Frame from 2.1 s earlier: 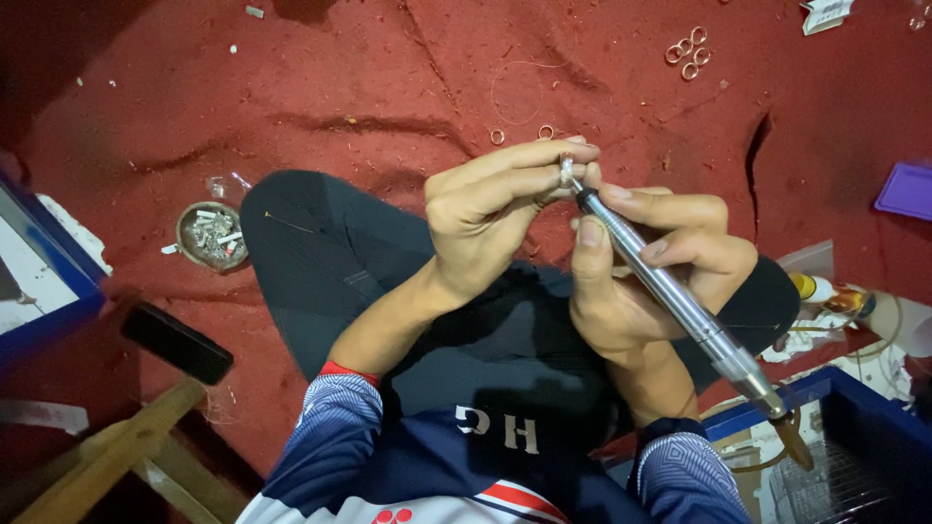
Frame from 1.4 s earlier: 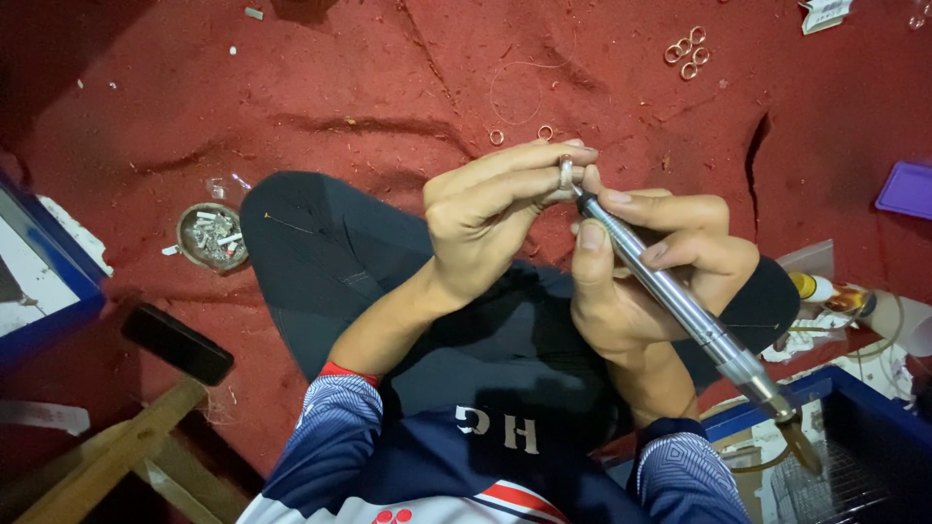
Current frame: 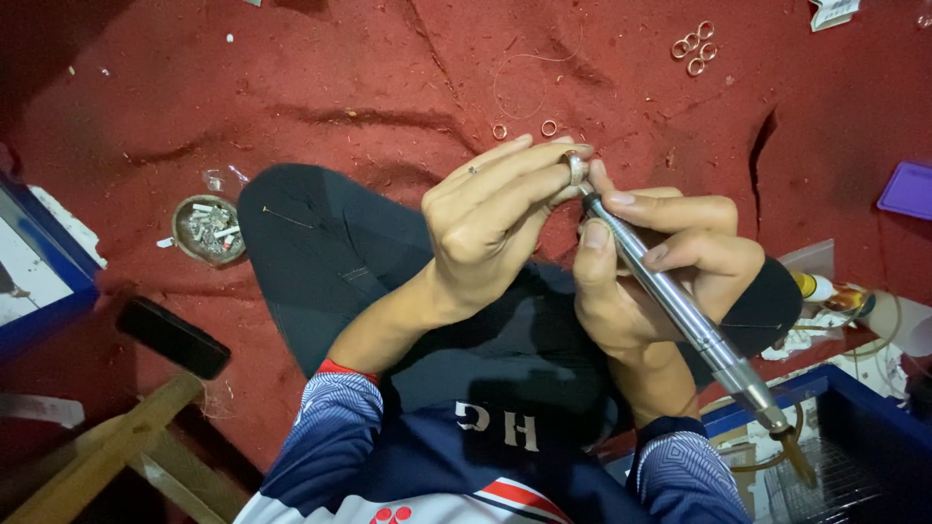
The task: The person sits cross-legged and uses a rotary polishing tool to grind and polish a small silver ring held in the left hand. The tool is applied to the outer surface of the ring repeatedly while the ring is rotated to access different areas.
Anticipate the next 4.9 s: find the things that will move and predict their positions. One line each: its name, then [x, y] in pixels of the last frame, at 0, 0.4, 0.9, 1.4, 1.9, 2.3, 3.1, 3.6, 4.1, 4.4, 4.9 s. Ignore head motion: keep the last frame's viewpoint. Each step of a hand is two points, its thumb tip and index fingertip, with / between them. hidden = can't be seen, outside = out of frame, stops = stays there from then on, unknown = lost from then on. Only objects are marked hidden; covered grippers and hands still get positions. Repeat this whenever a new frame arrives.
metal rotary polishing tool: [681, 309] [689, 305] [687, 307] [688, 309] [762, 268] [768, 266] [709, 301] stops
left hand: [567, 179]/[573, 174] [572, 185]/[578, 176] [568, 186]/[575, 174] [572, 189]/[575, 174] [581, 193]/[581, 172] [568, 175]/[576, 174] [554, 178]/[574, 181] stops
right hand: [597, 227]/[664, 251] [602, 221]/[676, 247] [604, 225]/[675, 249] [601, 223]/[673, 248] [688, 190]/[771, 218] [674, 205]/[772, 232] [597, 220]/[693, 253] [603, 224]/[692, 253] stops

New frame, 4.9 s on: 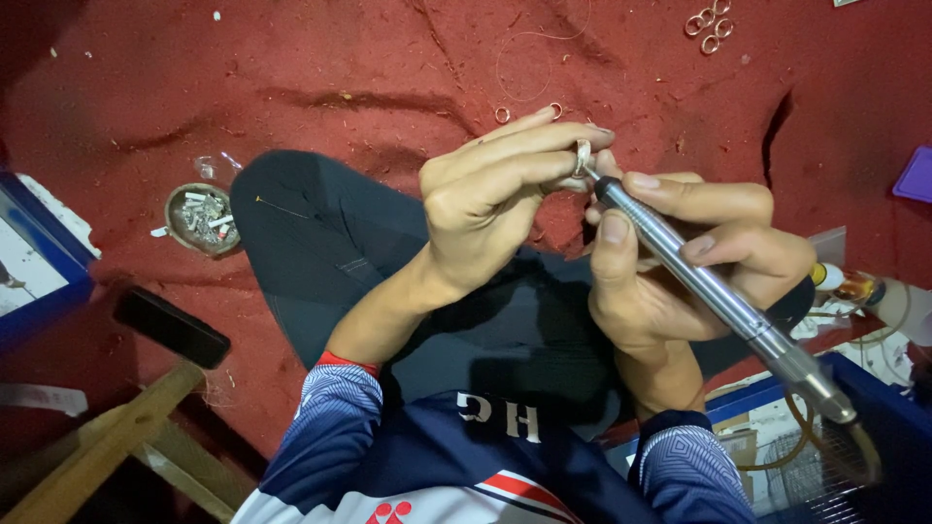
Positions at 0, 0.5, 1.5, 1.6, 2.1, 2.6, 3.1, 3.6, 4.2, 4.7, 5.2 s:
left hand: [562, 164]/[582, 167] [561, 165]/[578, 167] [564, 165]/[582, 172] [562, 162]/[580, 173] [570, 167]/[582, 165] [566, 172]/[580, 167] [553, 164]/[581, 168] [552, 164]/[582, 165] [561, 188]/[585, 166] [560, 190]/[589, 166] [578, 179]/[590, 164]

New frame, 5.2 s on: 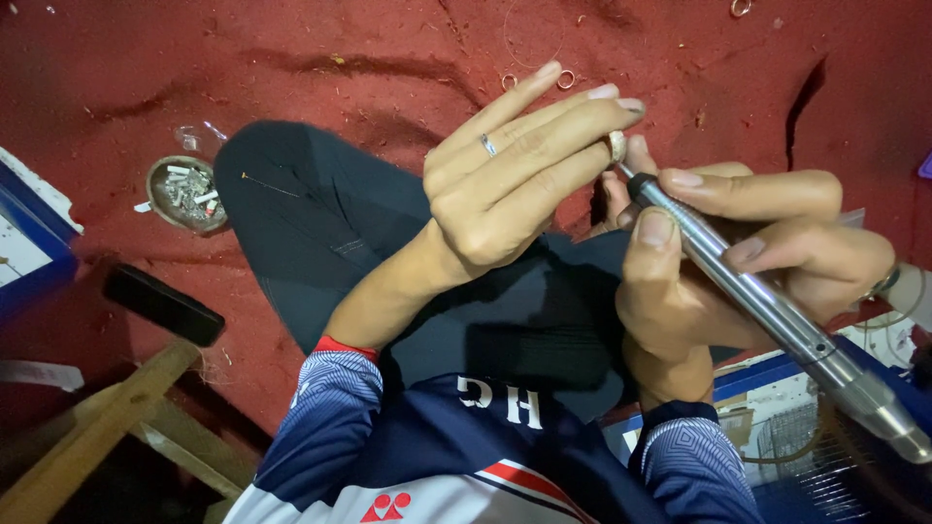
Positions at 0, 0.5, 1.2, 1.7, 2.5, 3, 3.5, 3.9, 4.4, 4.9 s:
small silver ring: [617, 146] [616, 148] [613, 147] [614, 148] [615, 148] [612, 147] [608, 147] [615, 165] [593, 169] [629, 148]
metal rotary polishing tool: [775, 311] [769, 313] [763, 313] [758, 318] [755, 323] [748, 322] [745, 322] [762, 308] [815, 221] [800, 284]
left hand: [608, 159]/[621, 141] [599, 167]/[617, 147] [566, 183]/[615, 146] [601, 167]/[612, 147] [602, 158]/[606, 155] [572, 147]/[597, 152] [597, 160]/[601, 157] [622, 201]/[573, 146] [624, 194]/[584, 172] [614, 176]/[624, 153]
right hand: [654, 188]/[749, 232] [654, 191]/[744, 239] [653, 200]/[743, 240] [647, 202]/[742, 242] [648, 196]/[727, 243] [638, 206]/[734, 247] [637, 211]/[736, 243] [697, 210]/[773, 257] [726, 165]/[813, 177] [723, 213]/[820, 247]

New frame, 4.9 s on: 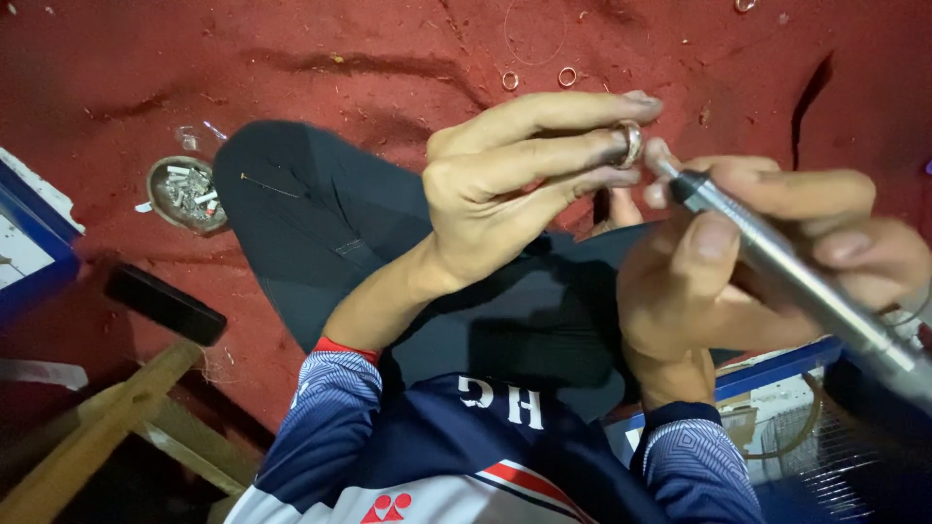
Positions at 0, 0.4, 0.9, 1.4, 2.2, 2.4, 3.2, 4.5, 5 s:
small silver ring: [628, 144] [625, 142] [624, 139] [621, 136] [614, 159] stops
metal rotary polishing tool: [801, 282] [751, 316] [743, 312] [753, 320] [746, 355] stops
left hand: [613, 173]/[623, 150] [609, 176]/[621, 161] [601, 171]/[617, 154] [606, 172]/[615, 160] [607, 188]/[611, 180] [607, 192]/[613, 182] [610, 193]/[615, 186] [615, 194]/[629, 176] [612, 194]/[629, 173]
right hand: [723, 211]/[822, 245] [672, 216]/[761, 269] [658, 207]/[766, 230] [655, 212]/[757, 259] [648, 246]/[747, 295] [650, 251]/[743, 295] [660, 252]/[754, 296] [648, 246]/[745, 293] [653, 242]/[748, 295]

